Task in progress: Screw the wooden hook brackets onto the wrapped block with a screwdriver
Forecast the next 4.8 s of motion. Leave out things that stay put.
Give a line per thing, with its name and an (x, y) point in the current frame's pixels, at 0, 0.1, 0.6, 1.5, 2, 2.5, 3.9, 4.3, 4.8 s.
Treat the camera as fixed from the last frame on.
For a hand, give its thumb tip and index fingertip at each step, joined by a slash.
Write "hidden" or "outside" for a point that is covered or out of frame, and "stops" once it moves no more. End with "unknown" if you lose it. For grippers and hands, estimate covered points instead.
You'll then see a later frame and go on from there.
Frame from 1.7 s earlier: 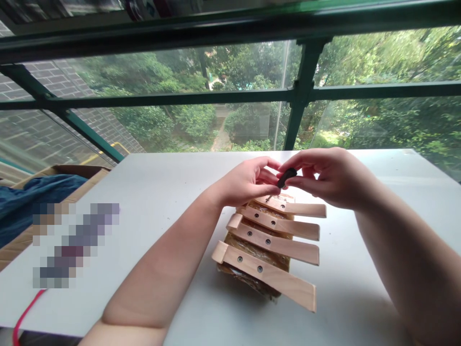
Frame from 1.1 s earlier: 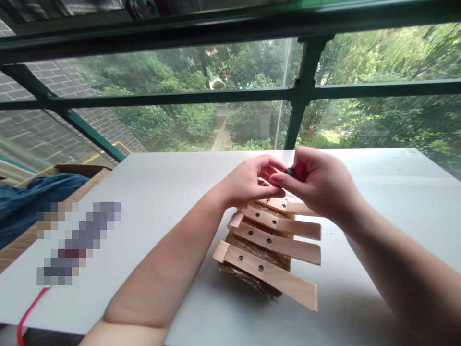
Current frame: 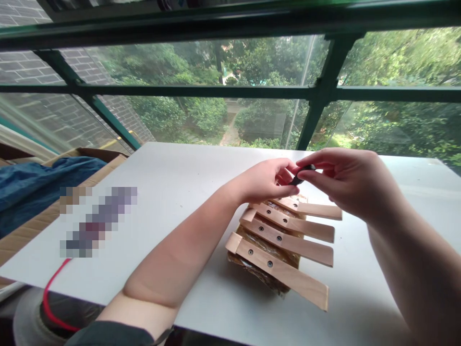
left hand: (301, 193)/(299, 179) (301, 193)/(300, 181) (299, 198)/(294, 188) (303, 200)/(292, 189) (302, 203)/(297, 188) (306, 197)/(295, 190) (295, 197)/(294, 192) (295, 200)/(288, 192) (297, 199)/(293, 195)
right hand: (302, 175)/(300, 169) (302, 176)/(302, 171) (307, 191)/(291, 180) (293, 184)/(306, 180) (305, 194)/(289, 183) (299, 185)/(288, 180) (301, 187)/(288, 179) (292, 188)/(304, 183) (293, 189)/(295, 178)

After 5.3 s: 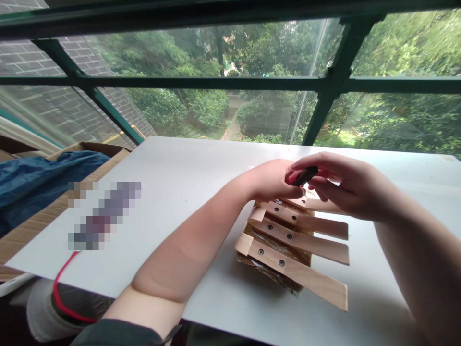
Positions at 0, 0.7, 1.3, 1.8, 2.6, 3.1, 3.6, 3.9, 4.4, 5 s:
black stubby screwdriver: (305, 176) (307, 170) (303, 172) (302, 174) (308, 172) (313, 182) (310, 177) (310, 175) (313, 179) (308, 176)
wrapped block with wooden hook brackets: (281, 240) (281, 239) (279, 234) (281, 235) (288, 239) (295, 245) stops
left hand: (302, 194)/(304, 193) (301, 193)/(297, 189) (282, 183)/(278, 183) (276, 184)/(270, 189) (282, 188)/(271, 193) (291, 192)/(280, 197) stops
right hand: (311, 188)/(294, 169) (304, 179)/(315, 173) (310, 182)/(296, 173) (300, 182)/(291, 177) (298, 180)/(316, 178) (317, 193)/(300, 187) (305, 189)/(313, 181) (300, 183)/(318, 180) (318, 189)/(303, 180) (312, 185)/(301, 176)

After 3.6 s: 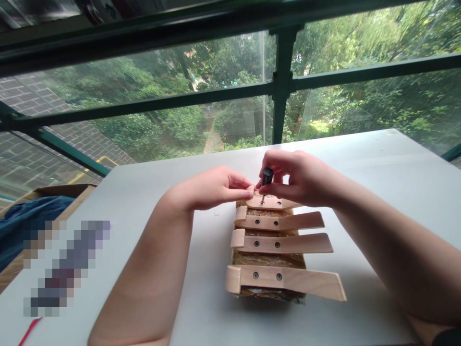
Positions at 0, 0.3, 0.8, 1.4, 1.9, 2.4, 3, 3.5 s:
right hand: (264, 191)/(269, 182) (259, 186)/(273, 180) (276, 188)/(258, 183) (270, 186)/(257, 180) (261, 187)/(274, 178) (265, 188)/(260, 184) (268, 190)/(267, 184) (261, 187)/(265, 184)

